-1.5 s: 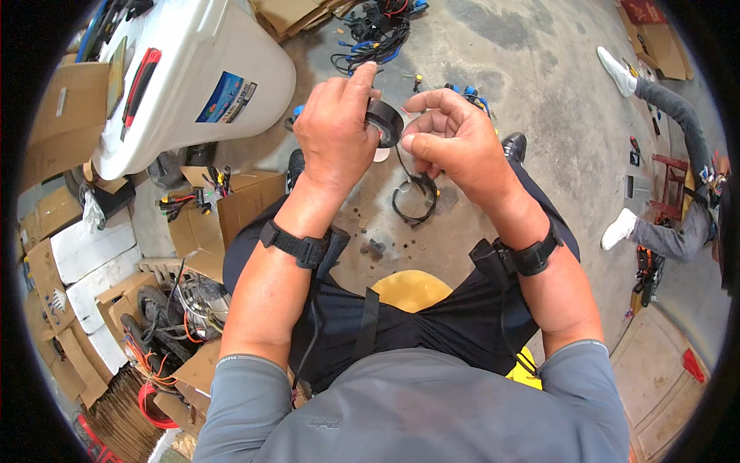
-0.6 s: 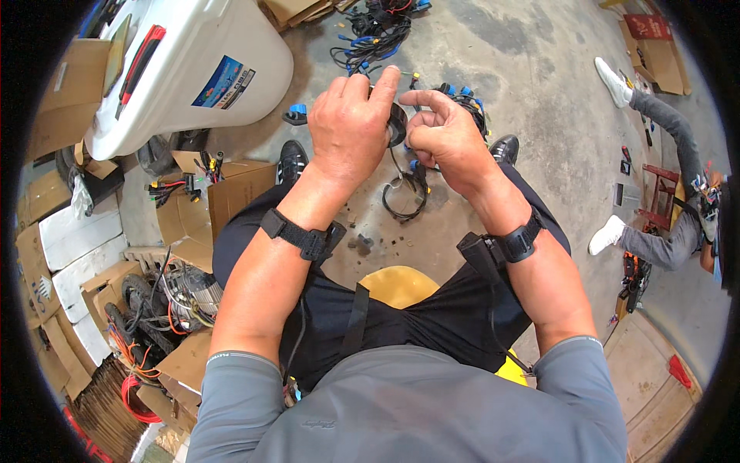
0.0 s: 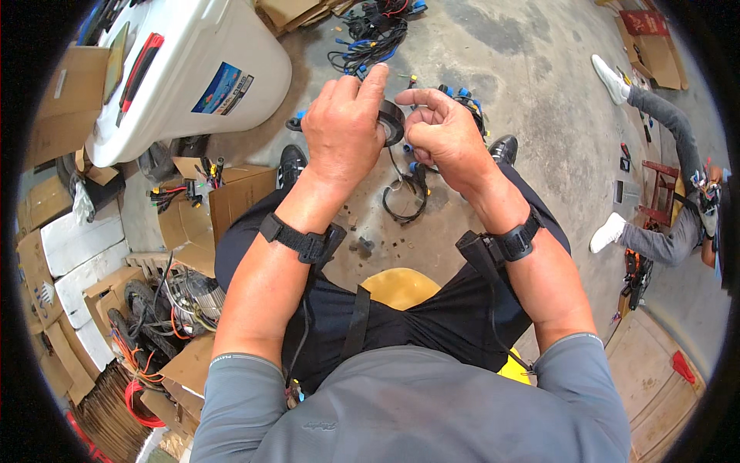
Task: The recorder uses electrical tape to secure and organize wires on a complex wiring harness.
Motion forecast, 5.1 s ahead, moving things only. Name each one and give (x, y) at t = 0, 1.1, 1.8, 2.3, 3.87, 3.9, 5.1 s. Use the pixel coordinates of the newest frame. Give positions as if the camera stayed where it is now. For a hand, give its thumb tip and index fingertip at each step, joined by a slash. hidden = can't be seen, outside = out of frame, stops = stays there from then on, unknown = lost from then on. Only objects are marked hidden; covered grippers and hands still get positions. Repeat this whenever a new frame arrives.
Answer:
black electrical tape roll: (390, 122) (381, 117) (385, 116) (381, 113) (369, 102) (369, 103) (375, 114)
left hand: (364, 110)/(384, 69) (355, 104)/(373, 58) (361, 107)/(379, 60) (354, 104)/(373, 59) (350, 98)/(354, 66) (350, 98)/(354, 67) (389, 94)/(389, 88)
right hand: (408, 132)/(397, 104) (403, 128)/(398, 105) (412, 124)/(406, 85) (413, 122)/(408, 83) (440, 105)/(437, 74) (442, 105)/(438, 74) (414, 141)/(391, 104)

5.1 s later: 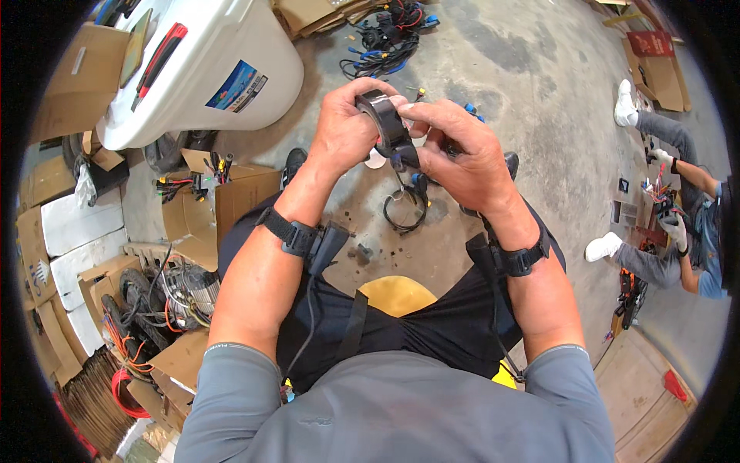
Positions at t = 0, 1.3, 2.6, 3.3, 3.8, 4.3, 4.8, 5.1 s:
black electrical tape roll: (385, 123) (462, 108) (405, 167) (444, 149) (438, 151) (434, 160) (436, 166) (433, 159)
black wiring harness with stripped wires and blue connectors: (400, 178) (385, 122) (392, 120) (419, 108) (414, 104) stops
left hand: (399, 104)/(400, 98) (389, 111)/(397, 82) (375, 114)/(391, 84) (389, 127)/(406, 111) (403, 126)/(409, 108) (407, 130)/(407, 106) (401, 125)/(404, 107) (402, 122)/(406, 108)
right hand: (421, 150)/(402, 114) (474, 111)/(477, 75) (407, 144)/(398, 128) (460, 120)/(435, 106) (455, 125)/(429, 104) (427, 131)/(421, 104) (426, 137)/(420, 106) (430, 122)/(429, 93)

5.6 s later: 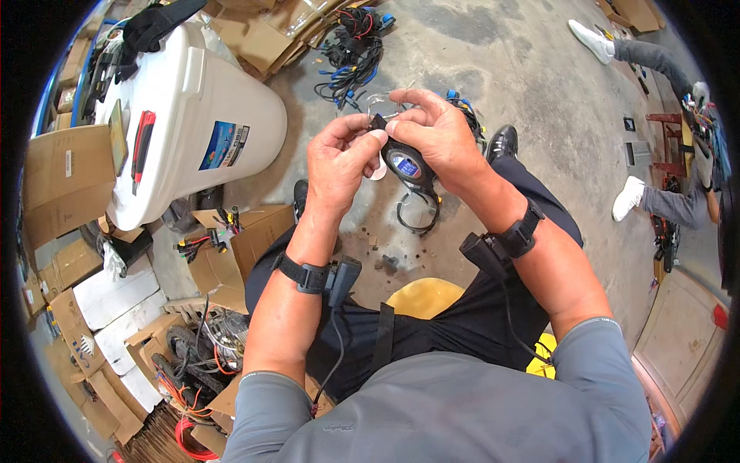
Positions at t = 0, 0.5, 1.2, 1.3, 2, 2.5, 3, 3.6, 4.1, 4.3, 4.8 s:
black electrical tape roll: (406, 164) (401, 167) (383, 163) (384, 154) (376, 161) (392, 189) (382, 169) (383, 160) (370, 171) (376, 171) (380, 172)
black wiring harness with stripped wires and blue connectors: (377, 118) (372, 121) (372, 129) (375, 130) (371, 146) (398, 170) (378, 150) (375, 140) (375, 154) (374, 157) (377, 149)
left hand: (378, 133)/(376, 122) (369, 127)/(371, 126) (361, 132)/(363, 133) (361, 135)/(364, 136) (354, 145)/(357, 147) (382, 172)/(388, 169) (364, 150)/(366, 148) (361, 142)/(362, 140) (356, 149)/(356, 149) (355, 149)/(357, 148) (362, 148)/(364, 148)
right hand: (392, 125)/(391, 99) (386, 131)/(386, 105) (381, 151)/(375, 117) (383, 153)/(377, 121) (398, 128)/(389, 120) (381, 147)/(376, 154) (397, 142)/(374, 137) (395, 135)/(390, 134) (400, 162)/(379, 158) (399, 168)/(379, 165) (390, 172)/(384, 163)

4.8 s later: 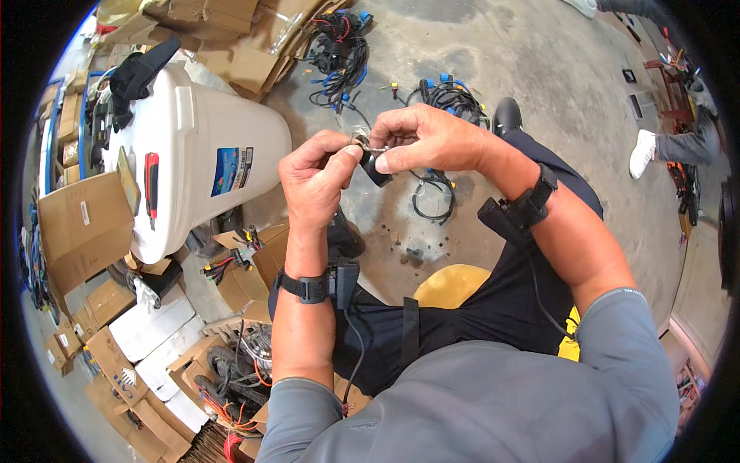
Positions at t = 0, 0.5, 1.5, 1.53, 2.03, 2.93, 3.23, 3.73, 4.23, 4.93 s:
black electrical tape roll: (376, 169) (379, 163) (369, 126) (369, 126) (370, 128) (375, 120) (375, 119) (378, 115) (375, 113) (371, 105)
left hand: (353, 149)/(355, 149) (359, 147)/(362, 142) (371, 156)/(363, 145) (372, 156)/(364, 145) (370, 159)/(362, 137) (369, 159)/(358, 142) (366, 155)/(357, 140) (367, 143)/(365, 141) (371, 151)/(370, 149) (363, 149)/(351, 131)
right hand: (385, 167)/(380, 160) (373, 163)/(367, 138) (373, 139)/(362, 115) (373, 139)/(362, 115) (375, 143)/(364, 117) (379, 131)/(368, 107) (379, 132)/(369, 108) (381, 129)/(374, 103) (380, 131)/(370, 92) (381, 126)/(371, 80)

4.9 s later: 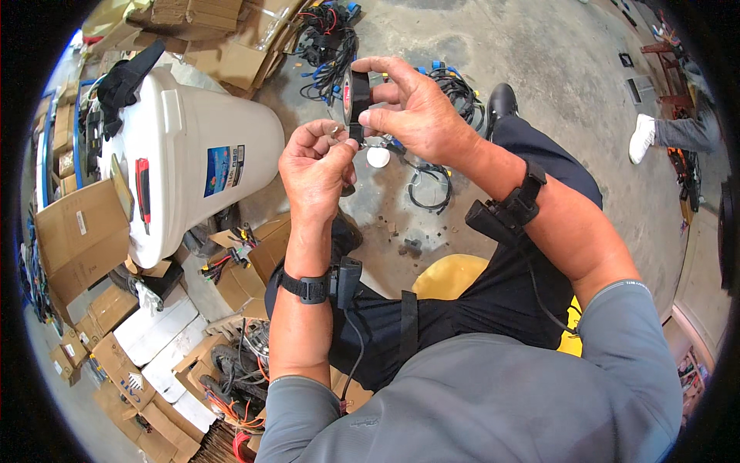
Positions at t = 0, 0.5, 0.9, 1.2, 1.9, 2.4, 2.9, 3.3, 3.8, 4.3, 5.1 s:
black electrical tape roll: (356, 96) (354, 82) (353, 82) (343, 89) (357, 96) (358, 115) (357, 132) (353, 154) (354, 159) (347, 149) (399, 176)
black wiring harness with stripped wires and blue connectors: (361, 144) (358, 136) (359, 136) (354, 135) (355, 132) (337, 135) (325, 121) (332, 118) (344, 122) (352, 128) (401, 166)
left hand: (351, 141)/(337, 124) (348, 138)/(334, 113) (349, 140)/(344, 127) (344, 138)/(342, 127) (344, 137)/(344, 126) (332, 131)/(330, 120) (316, 126)/(316, 116) (324, 124)/(322, 117) (336, 132)/(330, 120) (344, 136)/(338, 125) (394, 176)/(396, 156)
right hand: (367, 117)/(355, 70) (367, 107)/(355, 55) (367, 110)/(356, 53) (365, 121)/(348, 57) (366, 109)/(352, 68) (376, 122)/(357, 79) (370, 131)/(359, 112) (367, 161)/(362, 150) (358, 158)/(352, 139) (382, 106)/(376, 96) (397, 143)/(366, 131)

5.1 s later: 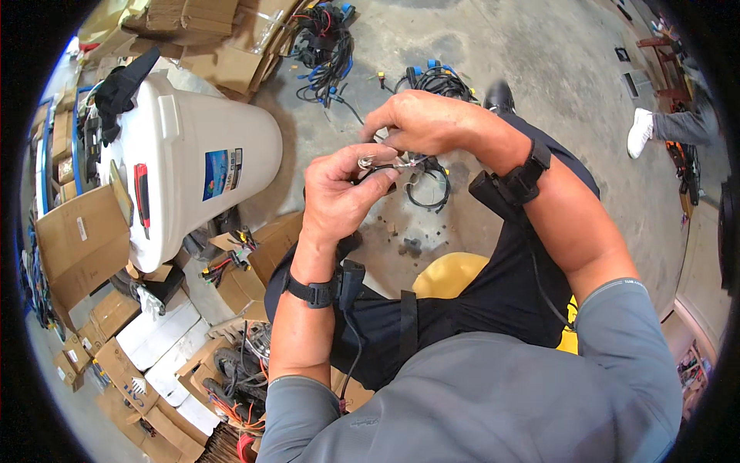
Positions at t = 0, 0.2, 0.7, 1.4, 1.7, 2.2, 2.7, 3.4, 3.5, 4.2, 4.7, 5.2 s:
black electrical tape roll: (394, 176) (399, 181) (399, 170) (364, 129) (355, 114) (344, 96) (339, 88) (335, 91) (334, 94) (336, 112) (360, 130) (358, 138)
black wiring harness with stripped wires and blue connectors: (395, 166) (393, 169) (389, 162) (375, 151) (369, 146) (355, 136) (344, 131) (344, 132) (342, 132) (345, 146) (329, 120) (330, 114)
left hand: (388, 176)/(390, 156) (387, 179)/(390, 156) (381, 173)/(381, 155) (369, 161)/(364, 140) (363, 161)/(355, 140) (355, 153)/(335, 129) (331, 140)/(317, 125) (335, 141)/(326, 131) (333, 139)/(324, 131) (340, 126)/(326, 121) (329, 128)/(317, 110) (321, 123)/(310, 109)
right hand: (391, 143)/(361, 132) (391, 153)/(365, 142) (365, 146)/(358, 149) (354, 119)/(346, 113) (354, 111)/(343, 97) (356, 102)/(340, 72) (355, 102)/(339, 56) (355, 111)/(335, 58) (356, 115)/(337, 60) (370, 137)/(338, 82) (379, 155)/(352, 91) (379, 155)/(345, 109)

